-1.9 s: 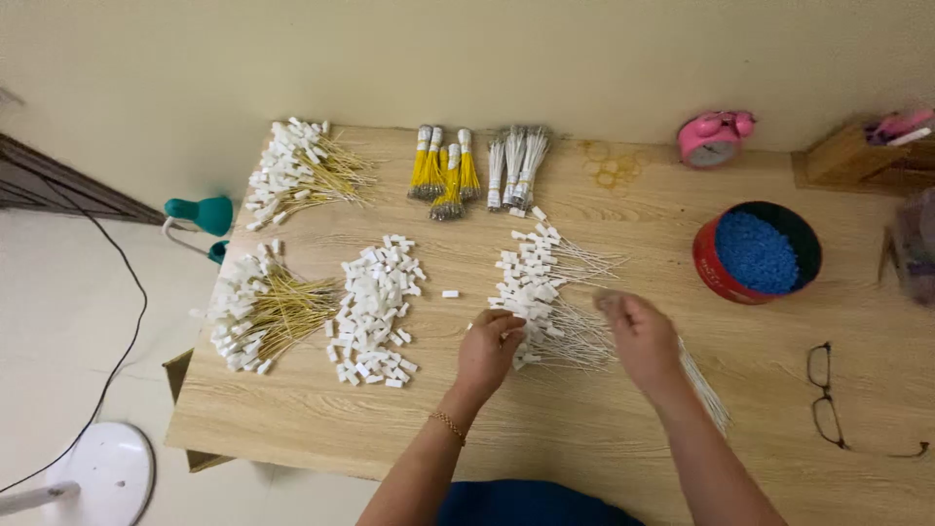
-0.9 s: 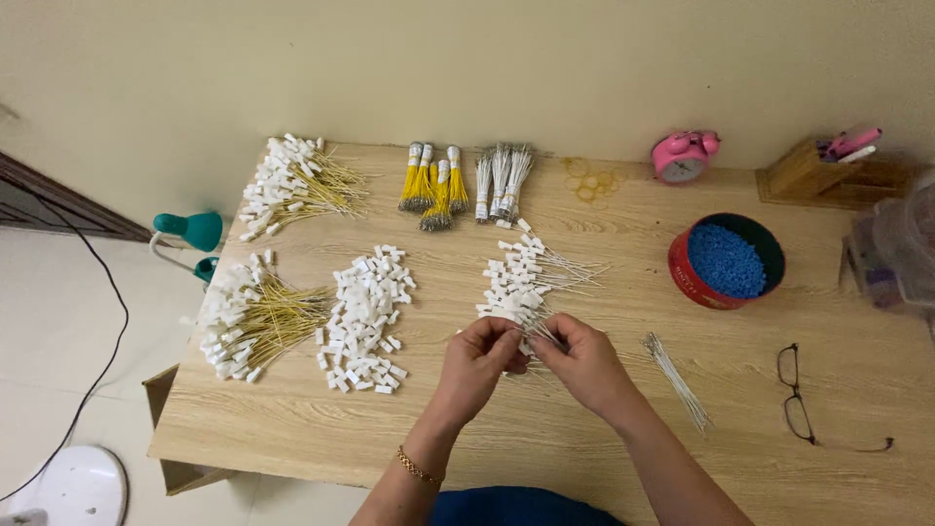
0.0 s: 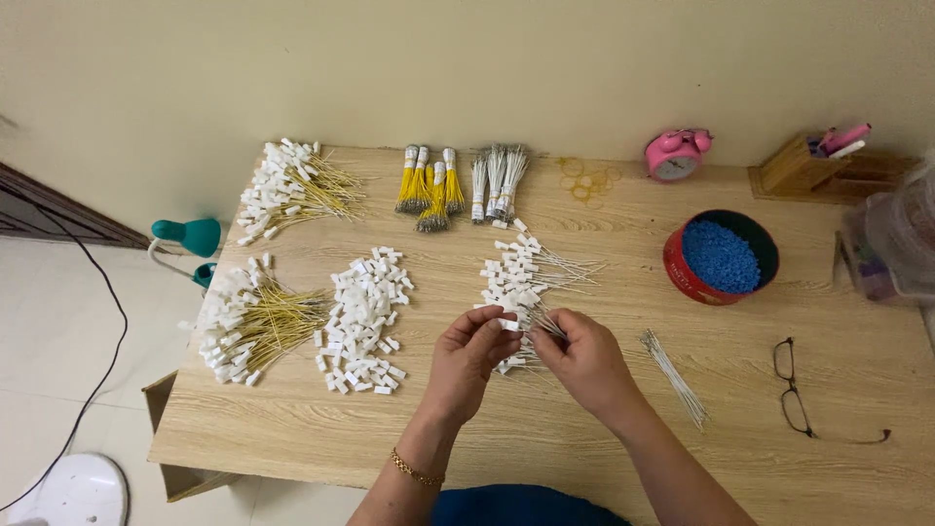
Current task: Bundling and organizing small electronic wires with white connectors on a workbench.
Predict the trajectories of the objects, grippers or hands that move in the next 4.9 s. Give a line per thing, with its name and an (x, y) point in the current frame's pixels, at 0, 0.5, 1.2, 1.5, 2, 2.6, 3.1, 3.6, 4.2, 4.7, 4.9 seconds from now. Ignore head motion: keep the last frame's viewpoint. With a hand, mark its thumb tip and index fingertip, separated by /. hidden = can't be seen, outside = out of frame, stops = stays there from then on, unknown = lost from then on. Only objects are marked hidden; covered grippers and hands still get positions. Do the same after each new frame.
handful of thin white wires: (546, 324) (541, 321) (536, 335) (579, 308) (554, 315) (546, 332) (546, 331) (547, 325) (544, 330) (532, 339) (529, 337)
left hand: (494, 322)/(500, 313) (496, 324)/(501, 316) (507, 340)/(511, 337) (462, 342)/(457, 327) (423, 341)/(418, 329) (512, 331)/(516, 325) (511, 329)/(517, 326) (502, 330)/(509, 319) (500, 333)/(510, 327) (504, 335)/(512, 330) (486, 348)/(483, 334)
right hand: (532, 334)/(541, 336) (530, 335)/(536, 331) (532, 344)/(533, 341) (576, 317)/(573, 308) (543, 327)/(540, 326) (527, 337)/(530, 338) (529, 339)/(530, 332) (537, 334)/(539, 327) (532, 341)/(537, 339) (523, 346)/(529, 343) (522, 343)/(518, 336)

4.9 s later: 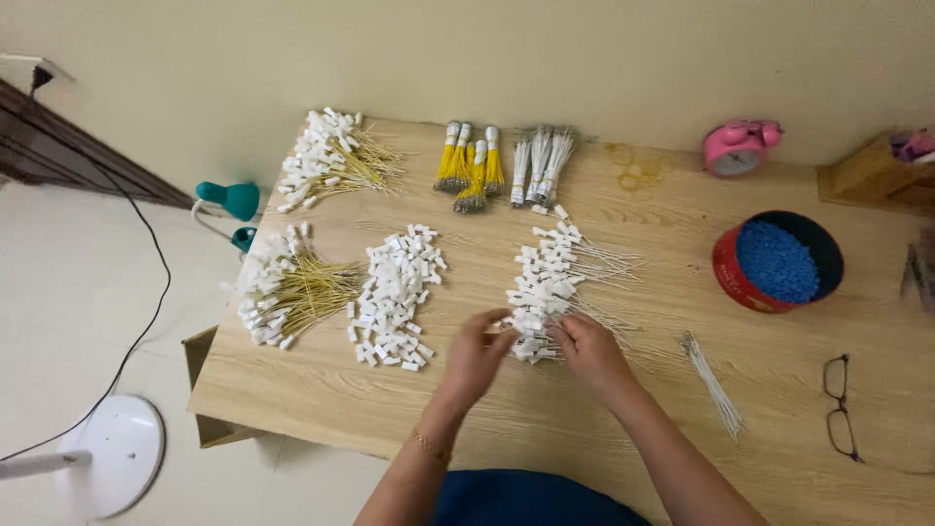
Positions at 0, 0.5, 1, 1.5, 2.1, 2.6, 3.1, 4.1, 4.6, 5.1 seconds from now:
handful of thin white wires: (561, 326) (574, 307) (587, 312) (585, 317) (588, 316) (574, 324) (569, 323) (578, 309) (589, 321) (587, 319)
left hand: (516, 334)/(513, 319) (427, 353)/(428, 349) (531, 313)/(535, 303) (547, 314)/(555, 319) (527, 303)/(544, 309) (526, 303)/(541, 312) (530, 304)/(540, 315) (422, 373)/(414, 361) (526, 323)/(525, 306) (547, 318)/(552, 318)
right hand: (553, 332)/(550, 324) (572, 310)/(564, 305) (569, 319)/(566, 317) (566, 321)/(562, 319) (570, 321)/(569, 320) (558, 330)/(564, 322) (558, 329)/(562, 325) (571, 313)/(575, 311) (569, 325)/(569, 324) (569, 320)/(567, 318)

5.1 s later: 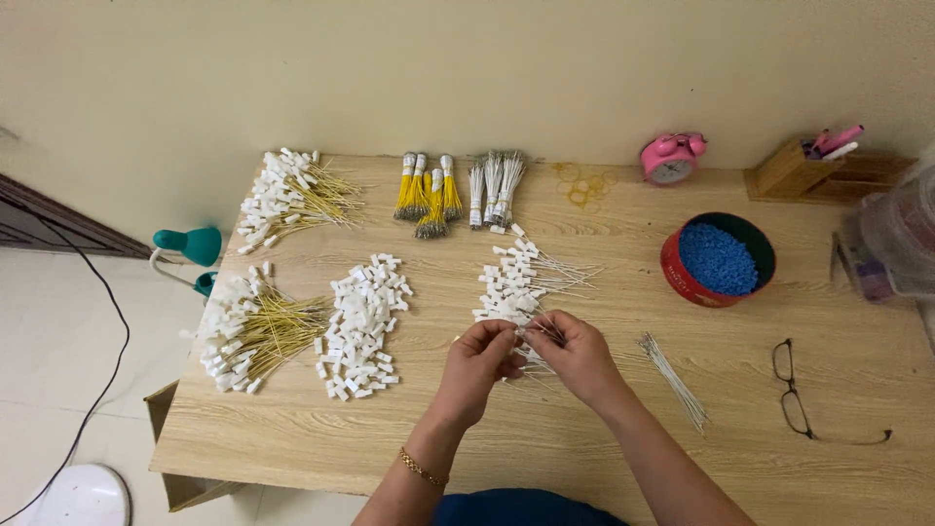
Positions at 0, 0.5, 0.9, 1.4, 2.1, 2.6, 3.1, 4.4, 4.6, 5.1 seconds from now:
handful of thin white wires: (546, 332) (542, 335) (540, 335) (538, 334) (543, 338) (539, 339) (529, 350) (543, 333) stops
small white connector: (519, 333) (498, 328) (505, 329) (508, 332) (503, 332) (507, 333) (504, 348) hidden hidden hidden
left hand: (509, 334)/(515, 334) (488, 327)/(493, 307) (491, 330)/(495, 315) (493, 331)/(495, 323) (488, 331)/(489, 321) (493, 333)/(494, 323) (494, 346)/(492, 339) (489, 328)/(494, 320) (509, 328)/(514, 327) (504, 328)/(510, 322)
right hand: (529, 335)/(529, 333) (526, 341)/(527, 335) (524, 342)/(530, 333) (523, 344)/(531, 336) (529, 344)/(536, 338) (525, 343)/(530, 341) (515, 352)/(519, 350) (525, 336)/(526, 335) stops

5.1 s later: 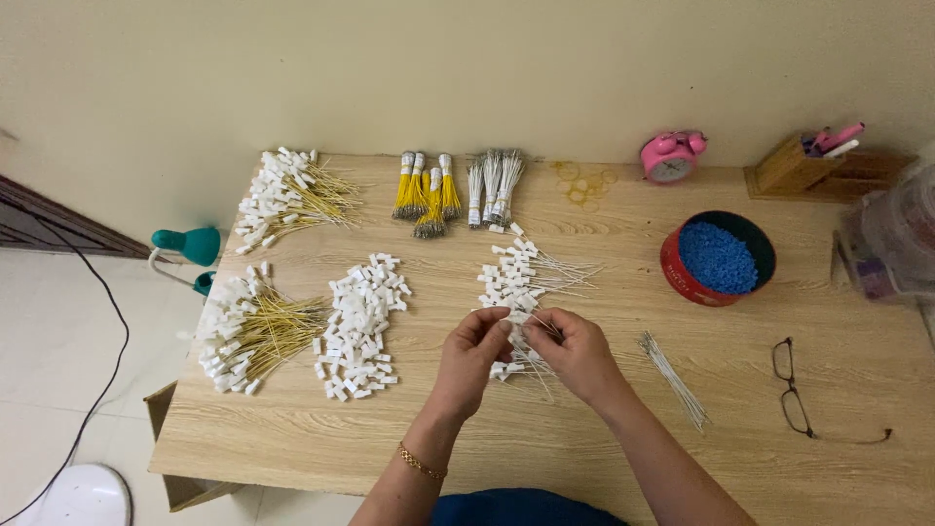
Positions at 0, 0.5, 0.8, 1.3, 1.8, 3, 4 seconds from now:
small white connector: (517, 317) (507, 327) (509, 333) (508, 334) (509, 333) hidden hidden
left hand: (505, 326)/(511, 320) (491, 324)/(502, 319) (494, 329)/(503, 326) (493, 328)/(501, 326) (496, 328)/(505, 326) (407, 323)/(402, 303) (513, 340)/(518, 338)
right hand: (528, 332)/(528, 329) (528, 337)/(529, 336) (527, 340)/(531, 343) (524, 340)/(525, 339) (522, 343)/(523, 335) (546, 334)/(552, 328) (526, 345)/(528, 339)

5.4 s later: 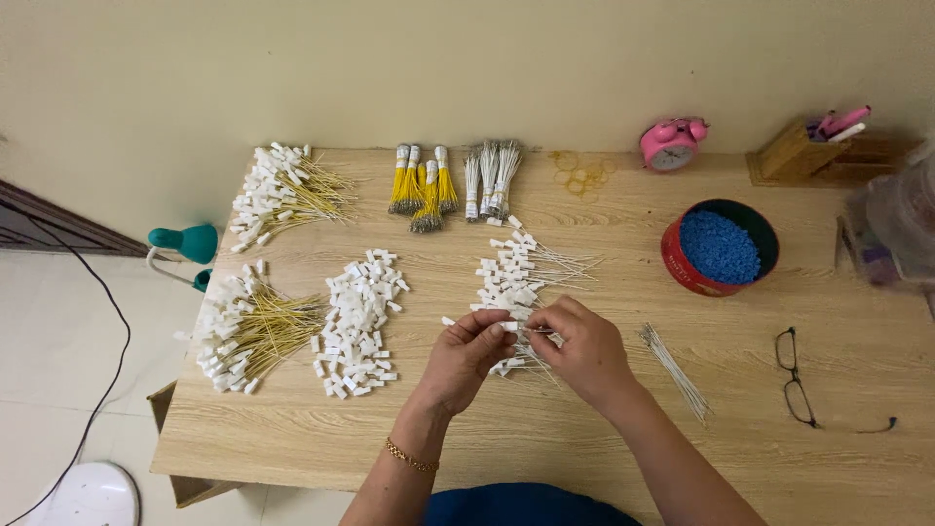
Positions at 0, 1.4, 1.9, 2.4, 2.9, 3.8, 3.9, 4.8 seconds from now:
small bunch of white wires: (675, 370) (675, 370) (675, 370) (675, 370) (675, 370) (675, 370) (675, 370) (677, 341)
small white connector: hidden hidden hidden (506, 313) (517, 319) (517, 327) (513, 330) hidden
left hand: (495, 328)/(504, 317) (401, 317)/(400, 307) (459, 308)/(460, 301) (489, 311)/(498, 301) (503, 318)/(507, 311) (504, 326)/(505, 318) (489, 335)/(479, 314) (420, 374)/(381, 354)
right hand: (529, 336)/(533, 328) (530, 342)/(526, 333) (534, 325)/(534, 322) (531, 328)/(537, 327) (529, 331)/(535, 327) (528, 335)/(531, 332) (525, 337)/(526, 334) (666, 358)/(684, 349)

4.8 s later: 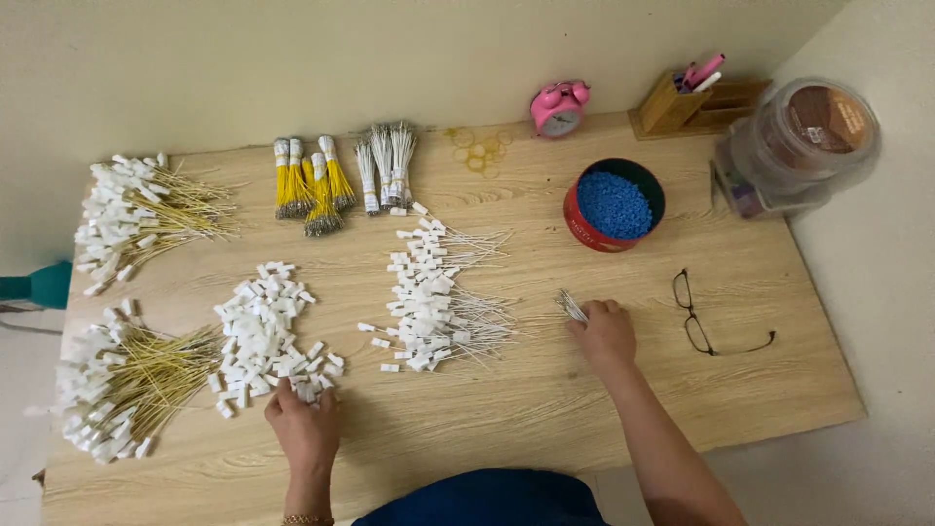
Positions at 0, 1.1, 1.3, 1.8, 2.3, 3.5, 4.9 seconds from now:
small bunch of white wires: (576, 310) (618, 293) (634, 286) (631, 291) hidden (432, 344) (413, 357)
left hand: (329, 392)/(280, 380) (351, 378)/(326, 357) (357, 378)/(331, 354) (363, 376)/(340, 350) (454, 354)/(454, 323) (393, 344)/(398, 330) (385, 354)/(392, 341)
right hand: (572, 324)/(586, 312) (619, 292)/(615, 290) (629, 286)/(627, 288) (626, 298)/(622, 290) (469, 394)/(467, 387) (444, 338)/(445, 337) (426, 347)/(433, 350)

